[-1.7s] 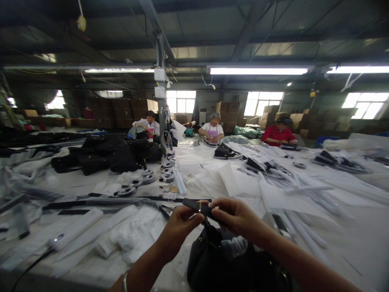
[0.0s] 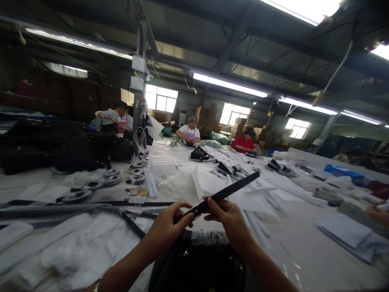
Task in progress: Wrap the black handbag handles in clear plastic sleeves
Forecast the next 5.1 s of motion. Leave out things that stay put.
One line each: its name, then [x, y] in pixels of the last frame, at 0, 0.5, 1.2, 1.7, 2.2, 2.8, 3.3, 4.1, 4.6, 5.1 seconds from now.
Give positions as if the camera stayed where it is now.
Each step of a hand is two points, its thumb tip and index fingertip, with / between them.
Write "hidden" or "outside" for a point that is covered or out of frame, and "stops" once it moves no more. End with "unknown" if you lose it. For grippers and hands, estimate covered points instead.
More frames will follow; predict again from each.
black handbag with buckled strap: [201, 266] [197, 263] [198, 261] [196, 260] [197, 261] [196, 264] [197, 267] [199, 268] [199, 274] [206, 264]
clear plastic handle sleeve: [209, 238] [206, 234] [206, 233] [215, 237] [213, 238] [212, 240] [207, 243] [213, 239] [210, 227] [207, 216]
left hand: [196, 214]/[194, 208] [194, 210]/[196, 211] [192, 212]/[192, 208] [190, 217]/[191, 206] [185, 221]/[185, 209] [184, 226]/[186, 212] [187, 225]/[187, 209] [114, 246]/[112, 246] [174, 212]/[177, 223] [176, 221]/[178, 222]
right hand: [209, 199]/[202, 198] [215, 194]/[209, 194] [208, 198]/[202, 198] [256, 173]/[251, 165] [214, 206]/[220, 218] [207, 213]/[217, 224] [186, 227]/[189, 215] [184, 225]/[183, 213] [183, 238]/[177, 205] [204, 234]/[202, 221]

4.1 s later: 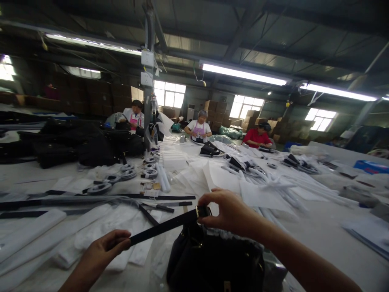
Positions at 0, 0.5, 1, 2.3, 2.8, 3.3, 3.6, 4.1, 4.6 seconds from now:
black handbag with buckled strap: [216, 263] [219, 271] [224, 261] [214, 262] [213, 258] [215, 266] [216, 269] stops
clear plastic handle sleeve: [230, 236] [226, 223] [222, 212] hidden [227, 227] [233, 239] [231, 240] [221, 240] [211, 242]
left hand: [135, 235]/[132, 234] [190, 207]/[194, 218] [192, 216]/[193, 217] [190, 214]/[191, 206] [175, 212]/[180, 213] [196, 196]/[197, 179] [198, 237]/[200, 223] [197, 232]/[195, 220] [199, 236]/[195, 224]
right hand: [200, 220]/[198, 208] [200, 234]/[193, 200] [222, 231]/[218, 218] [200, 210]/[192, 208] [205, 207]/[205, 210] [216, 180]/[226, 198] [267, 157]/[257, 160] [226, 216]/[226, 222] [211, 225]/[218, 239]

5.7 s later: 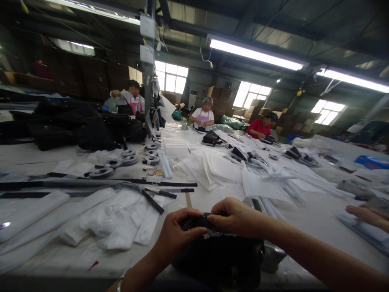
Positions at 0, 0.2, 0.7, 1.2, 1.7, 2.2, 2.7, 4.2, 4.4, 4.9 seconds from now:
black handbag with buckled strap: [219, 256] [219, 258] [218, 256] [217, 251] [218, 249] [227, 263] [242, 275] [241, 276] [242, 283] outside
clear plastic handle sleeve: [213, 234] [213, 235] [212, 231] [204, 232] [207, 232] [226, 227] [213, 221] [233, 219] [227, 223] [274, 227]
left hand: [206, 230]/[202, 217] [206, 232]/[203, 218] [205, 227]/[202, 214] [196, 213]/[191, 219] [144, 221]/[133, 234] [143, 217]/[143, 205] [221, 208]/[216, 221] [222, 224]/[209, 224] [218, 222]/[204, 223] [212, 224]/[208, 226]
right hand: [211, 220]/[222, 231] [207, 219]/[219, 232] [210, 216]/[219, 228] [200, 229]/[202, 217] [202, 226]/[204, 219] [228, 210]/[223, 193] [218, 226]/[212, 214] [227, 205]/[226, 213] [225, 207]/[218, 209] [232, 218]/[210, 217]

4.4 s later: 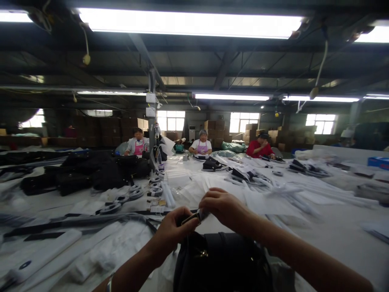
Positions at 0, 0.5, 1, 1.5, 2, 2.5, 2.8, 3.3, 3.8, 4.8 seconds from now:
black handbag with buckled strap: [221, 263] [219, 267] [221, 273] [224, 272] [232, 275] [239, 277] [238, 276] [240, 279] [246, 284] outside
clear plastic handle sleeve: [204, 213] [234, 209] [236, 208] [234, 209] [236, 211] [235, 213] [233, 212] [241, 212] [244, 217] [255, 223]
left hand: [201, 217]/[193, 224] [195, 217]/[195, 224] [201, 222]/[194, 226] [197, 224]/[197, 211] [191, 202]/[198, 212] [203, 203]/[204, 210] [203, 200]/[203, 212] [211, 202]/[213, 214] [215, 200]/[216, 208] [230, 203]/[227, 219]
right hand: [205, 205]/[201, 209] [207, 210]/[195, 215] [205, 216]/[197, 211] [195, 226]/[191, 215] [187, 228]/[181, 219] [192, 224]/[181, 236] [189, 227]/[181, 240] [201, 225]/[188, 226] [201, 222]/[190, 234] [210, 229]/[194, 235]

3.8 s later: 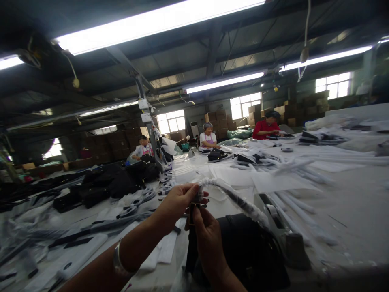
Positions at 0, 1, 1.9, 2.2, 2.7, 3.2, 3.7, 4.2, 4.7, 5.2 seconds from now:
black handbag with buckled strap: [236, 250] [245, 254] [232, 264] [220, 260] [202, 253] [207, 253] [211, 248] stops
clear plastic handle sleeve: [231, 193] [239, 197] [216, 197] [208, 190] [194, 187] [196, 188] [201, 185] [201, 184] [199, 179] [196, 183]
left hand: [204, 183]/[208, 192] [215, 184]/[218, 199] [189, 188]/[190, 202] [185, 191]/[188, 207] [191, 189]/[202, 192] [198, 189]/[209, 194] [205, 201]/[212, 197] [203, 212]/[208, 208] [203, 223]/[206, 213] [200, 218]/[205, 216]
right hand: [195, 205]/[187, 218] [201, 210]/[190, 218] [237, 210]/[223, 212] [236, 187]/[232, 191] [197, 223]/[190, 214] [196, 214]/[189, 224] [200, 212]/[192, 218] [199, 223]/[193, 219] [204, 228]/[208, 220] [203, 232]/[207, 227]

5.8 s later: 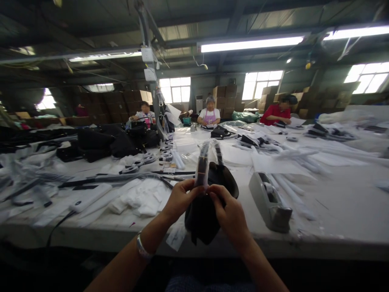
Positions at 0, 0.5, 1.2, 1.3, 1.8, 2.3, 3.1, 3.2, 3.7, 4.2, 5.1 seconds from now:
clear plastic handle sleeve: [207, 148] [207, 149] [212, 142] [214, 141] [214, 142] [212, 142] [211, 143] [211, 142] [214, 141] [210, 144] [212, 149]
left hand: [205, 187]/[208, 185] [198, 210]/[194, 205] [197, 204]/[197, 201] [198, 203]/[197, 199] [200, 203]/[199, 199] [198, 202]/[197, 198] [198, 201]/[198, 199] [199, 202]/[198, 200] [199, 202]/[198, 196] [197, 203]/[199, 191] [180, 212]/[180, 207]
right hand: [214, 194]/[209, 191] [206, 203]/[203, 195] [202, 201]/[198, 195] [203, 201]/[198, 194] [204, 201]/[202, 198] [203, 201]/[200, 197] [203, 202]/[202, 199] [203, 203]/[202, 200] [204, 202]/[200, 195] [203, 187]/[199, 179] [207, 182]/[205, 180]

